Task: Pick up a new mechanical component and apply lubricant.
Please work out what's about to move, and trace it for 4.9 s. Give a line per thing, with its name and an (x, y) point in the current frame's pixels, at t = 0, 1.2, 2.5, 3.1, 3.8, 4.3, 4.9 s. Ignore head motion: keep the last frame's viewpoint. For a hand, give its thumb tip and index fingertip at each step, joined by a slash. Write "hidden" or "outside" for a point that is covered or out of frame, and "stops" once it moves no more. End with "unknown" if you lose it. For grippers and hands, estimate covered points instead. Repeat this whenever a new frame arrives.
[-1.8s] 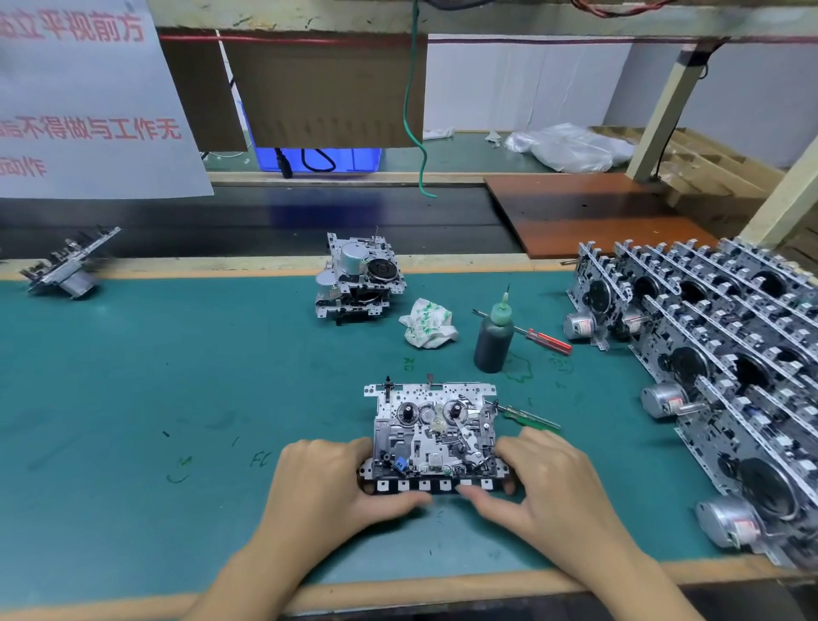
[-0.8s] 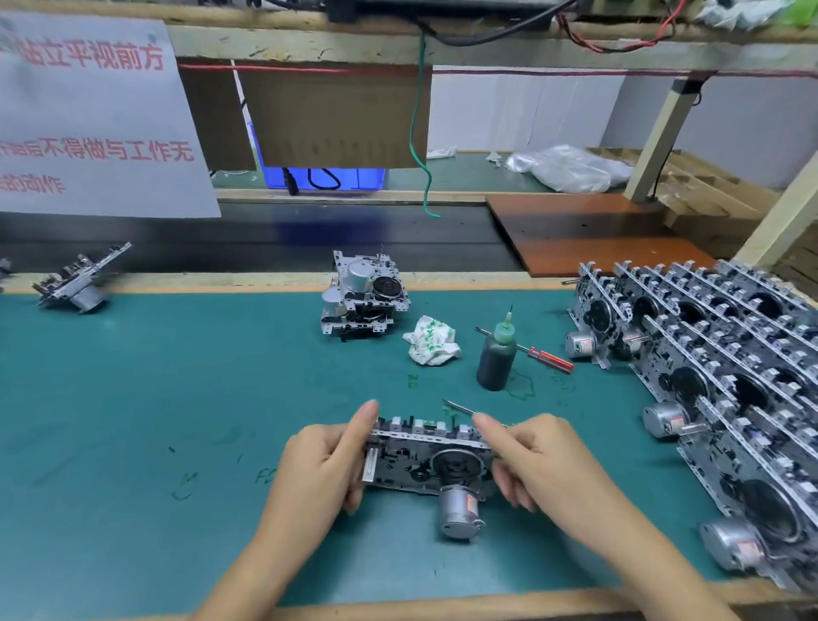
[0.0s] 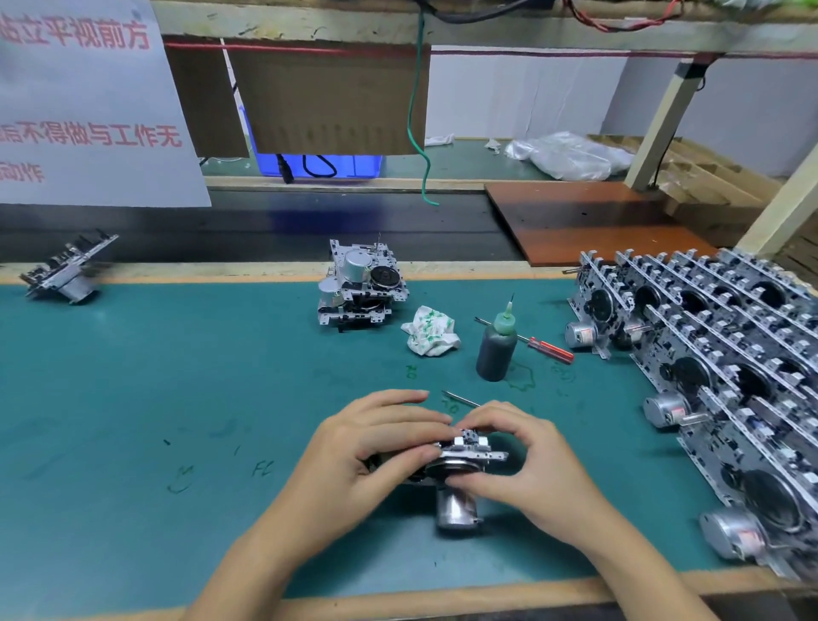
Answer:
metal cassette mechanism with motor: (444, 464) (447, 462) (446, 455) (442, 457) (485, 423) outside outside
left hand: (437, 439)/(459, 425) (433, 436)/(456, 410) (434, 434)/(455, 402) (437, 439)/(450, 395) (522, 385)/(468, 391) outside outside
right hand: (442, 482)/(447, 443) (442, 476)/(446, 436) (479, 436)/(477, 423) (456, 447)/(475, 420) (490, 406)/(515, 383) outside outside

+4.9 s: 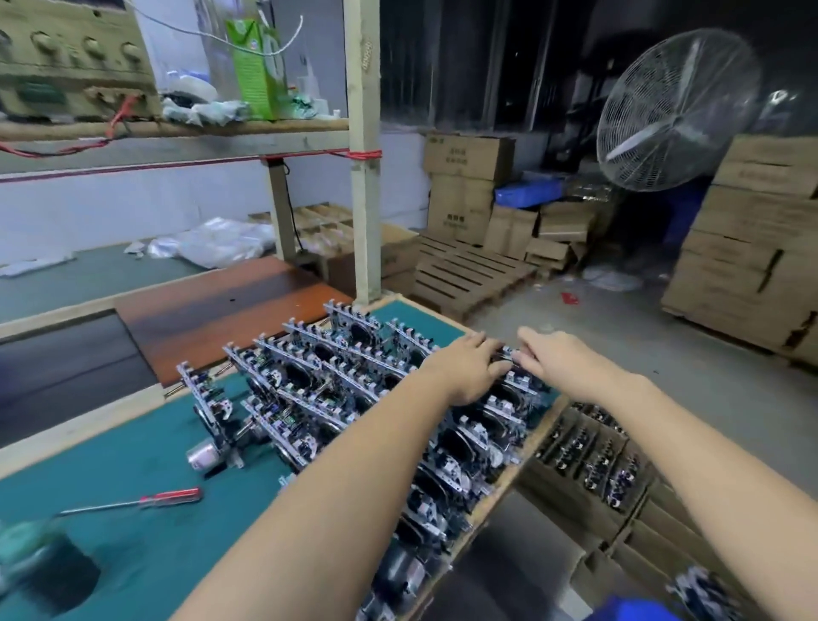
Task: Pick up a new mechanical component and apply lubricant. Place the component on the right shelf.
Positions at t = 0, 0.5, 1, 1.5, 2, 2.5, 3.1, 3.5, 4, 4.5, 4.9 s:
metal cassette mechanism with motor: (514, 365) (514, 365) (452, 374) hidden hidden hidden hidden hidden hidden hidden hidden
left hand: (510, 361)/(498, 336) (506, 358)/(498, 327) (448, 346)/(443, 321) unknown
right hand: (511, 355)/(527, 357) (519, 342)/(537, 353) (440, 334)/(459, 334) unknown

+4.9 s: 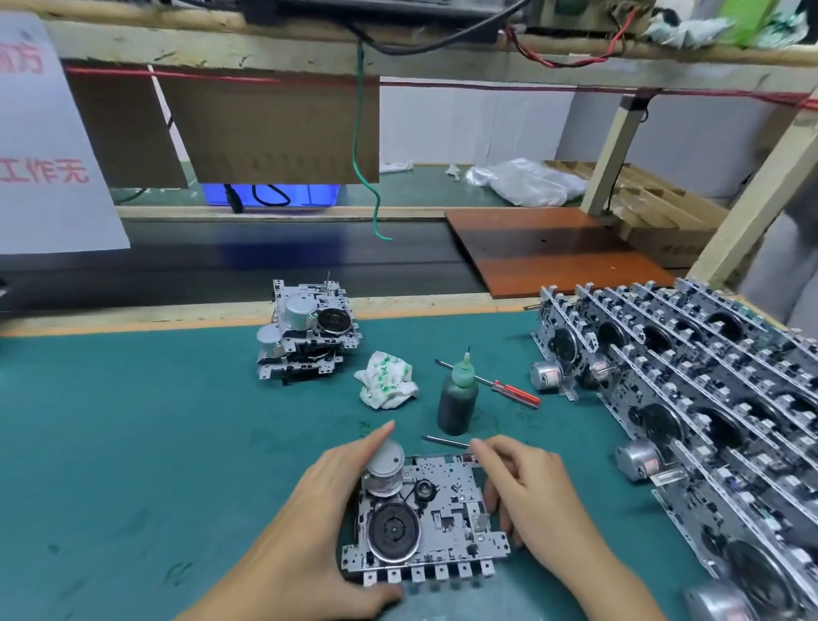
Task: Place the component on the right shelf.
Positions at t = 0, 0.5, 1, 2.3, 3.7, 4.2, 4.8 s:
metal cassette mechanism with motor: (424, 515) (415, 524) (409, 504) (352, 467) (354, 470) (354, 475) (351, 488)
lubricant bottle with green nozzle: (458, 401) (458, 401) (458, 401) (489, 400) (479, 398) (449, 394) (449, 394)
green-handled screwdriver: (454, 443) (454, 443) (454, 443) (454, 443) (454, 443) (454, 443) (404, 485)
left hand: (403, 537)/(399, 429) outside/(389, 431) (362, 585)/(363, 397) (316, 408)/(389, 435) (315, 411)/(391, 438) (317, 409)/(395, 444) (325, 418)/(395, 452)
right hand: (470, 443)/(464, 472) (429, 522)/(427, 432) (426, 590)/(415, 468) (490, 372)/(475, 389) (464, 391)/(474, 384) (454, 413)/(485, 403) (411, 476)/(432, 540)

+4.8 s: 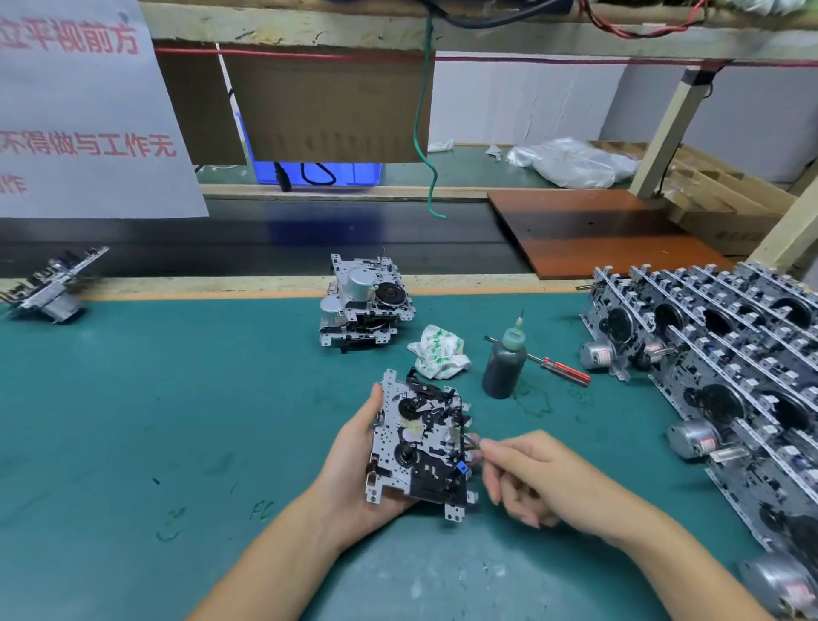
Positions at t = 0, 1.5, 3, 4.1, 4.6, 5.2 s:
metal cassette mechanism with motor: (421, 443) (421, 457) (454, 476) (452, 478) (459, 500) (484, 502)
green-handled screwdriver: (474, 442) hidden (550, 433) stops
left hand: (388, 382)/(454, 416) (406, 389)/(459, 434) (440, 531)/(359, 538) (448, 512)/(364, 531) (409, 477)/(357, 523) (484, 481)/(494, 454)
right hand: (472, 437)/(493, 496) (501, 415)/(524, 484) (482, 536)/(534, 520) (505, 485)/(544, 515) (532, 468)/(549, 503) (481, 526)/(483, 478)

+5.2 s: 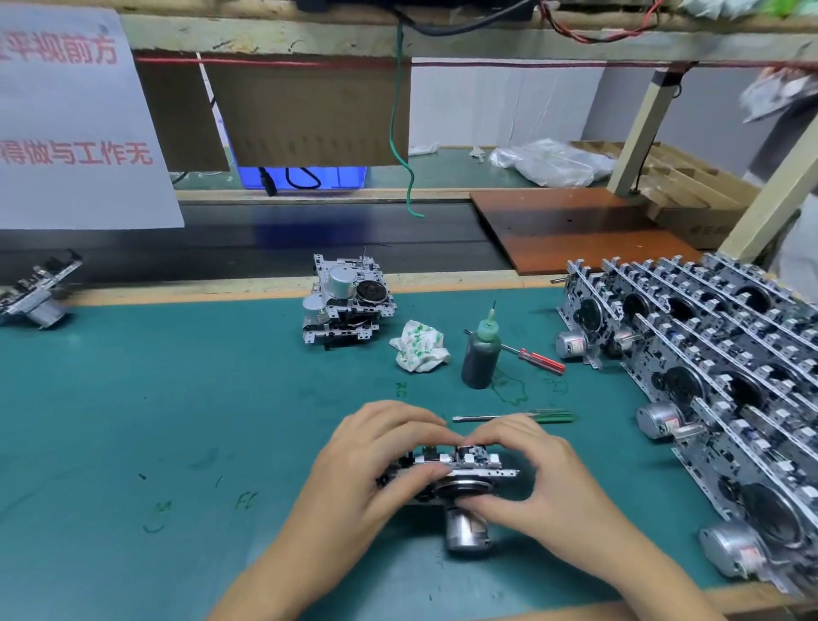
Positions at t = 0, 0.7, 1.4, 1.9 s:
right hand: (453, 504)/(454, 458) (479, 503)/(493, 474) (456, 493)/(461, 451) (472, 508)/(490, 486)

